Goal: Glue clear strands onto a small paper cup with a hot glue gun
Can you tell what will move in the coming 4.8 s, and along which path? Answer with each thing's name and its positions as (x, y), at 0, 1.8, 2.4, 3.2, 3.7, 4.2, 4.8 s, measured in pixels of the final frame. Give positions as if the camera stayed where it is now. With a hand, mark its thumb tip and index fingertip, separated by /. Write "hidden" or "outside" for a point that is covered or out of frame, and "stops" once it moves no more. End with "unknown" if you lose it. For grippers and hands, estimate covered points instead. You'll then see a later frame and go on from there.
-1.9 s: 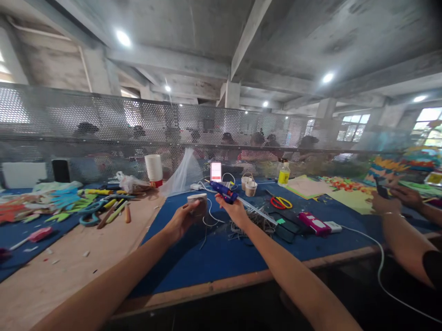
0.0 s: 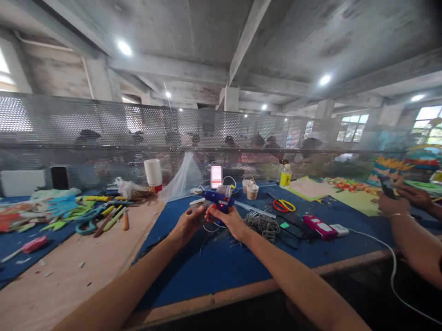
right hand: (210, 209)/(208, 210) (212, 209)/(215, 213) (212, 209)/(216, 213) stops

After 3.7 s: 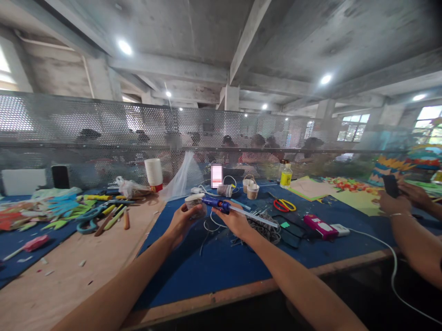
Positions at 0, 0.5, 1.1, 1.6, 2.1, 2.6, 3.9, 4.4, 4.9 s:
blue hot glue gun: (218, 204) (219, 203) (219, 202) (220, 202) (220, 202) (220, 202) (223, 210) (219, 217) (219, 221)
right hand: (212, 207)/(218, 211) (213, 208)/(217, 211) (214, 207)/(218, 209) (215, 206)/(218, 207) (216, 205)/(218, 207) (216, 205)/(218, 206) (228, 217)/(228, 208) (227, 220)/(226, 211) (206, 219)/(211, 216)

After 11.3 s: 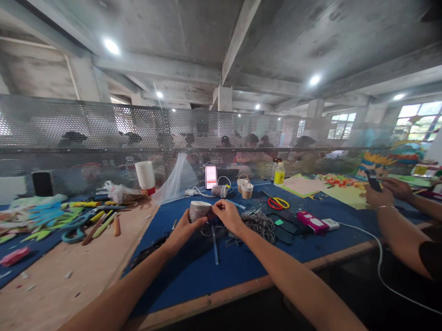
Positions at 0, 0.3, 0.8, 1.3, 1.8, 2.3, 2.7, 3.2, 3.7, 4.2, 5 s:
small paper cup wrapped with strands: (200, 211) (200, 211) (200, 211) (199, 211) (199, 212) (194, 209) stops
blue hot glue gun: (214, 222) (214, 222) (214, 222) (214, 222) (214, 222) (214, 222) (214, 222) (214, 217) (213, 214) (217, 197) (211, 203)
left hand: (207, 217)/(201, 210) (207, 216)/(201, 209) (206, 215)/(199, 209) (204, 212)/(200, 210) (204, 212)/(201, 210) (201, 208)/(197, 207) (196, 206)/(196, 204) (194, 209)/(197, 204) (191, 208)/(196, 206) (192, 210)/(195, 204) (199, 208)/(204, 207)
right hand: (213, 206)/(213, 210) (212, 206)/(213, 210) (211, 207)/(212, 210) (209, 207)/(211, 212) (210, 207)/(211, 212) (204, 214)/(204, 215) (211, 212)/(210, 214) (221, 220)/(221, 215) (222, 218)/(220, 209) (218, 202)/(218, 201) (203, 211)/(201, 212)

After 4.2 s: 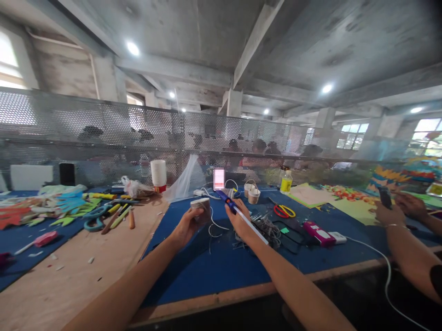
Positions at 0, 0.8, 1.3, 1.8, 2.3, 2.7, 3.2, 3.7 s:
blue hot glue gun: (227, 200) (222, 206) (224, 204) (222, 209) stops
left hand: (204, 210)/(206, 205) (211, 210)/(214, 209) (209, 210)/(211, 209) (206, 210)/(204, 204) unknown
right hand: (228, 205)/(227, 204) (214, 212)/(212, 213) (216, 210)/(214, 212) (216, 213)/(217, 216) stops

